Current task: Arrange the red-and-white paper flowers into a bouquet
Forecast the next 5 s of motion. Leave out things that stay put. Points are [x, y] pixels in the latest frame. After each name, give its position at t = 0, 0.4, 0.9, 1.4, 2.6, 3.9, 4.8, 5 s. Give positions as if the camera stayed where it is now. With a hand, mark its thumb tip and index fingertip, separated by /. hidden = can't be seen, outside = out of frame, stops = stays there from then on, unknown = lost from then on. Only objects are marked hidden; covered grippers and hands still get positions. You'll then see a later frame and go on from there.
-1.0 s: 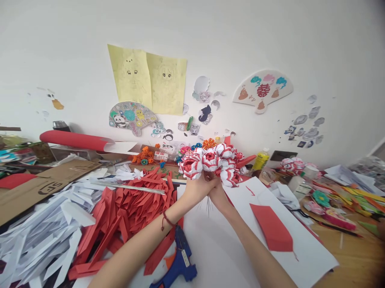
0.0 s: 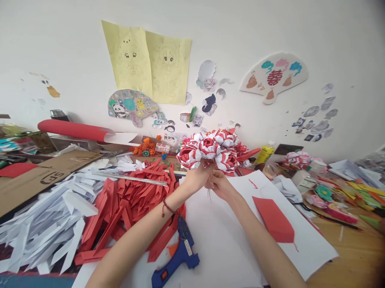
bunch of red-and-white paper flowers: [209, 152] [216, 145] [216, 143] [217, 141] [215, 142] [218, 145] [211, 148] [214, 147]
left hand: [214, 164]/[213, 167] [221, 167]/[219, 171] [216, 157]/[213, 161] [211, 157]/[213, 159] [216, 155]/[216, 161] [216, 164]/[216, 164] unknown
right hand: [207, 175]/[210, 182] [212, 180]/[219, 181] [213, 180]/[217, 178] [213, 182]/[217, 179] [211, 183]/[217, 183] [212, 177]/[220, 181] [212, 177]/[214, 182] [212, 177]/[214, 182]

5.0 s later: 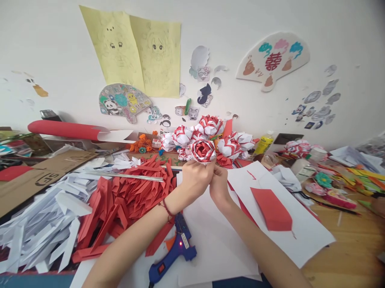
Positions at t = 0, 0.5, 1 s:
left hand: [207, 162]/[214, 157] [209, 162]/[217, 155] [206, 163]/[214, 146]

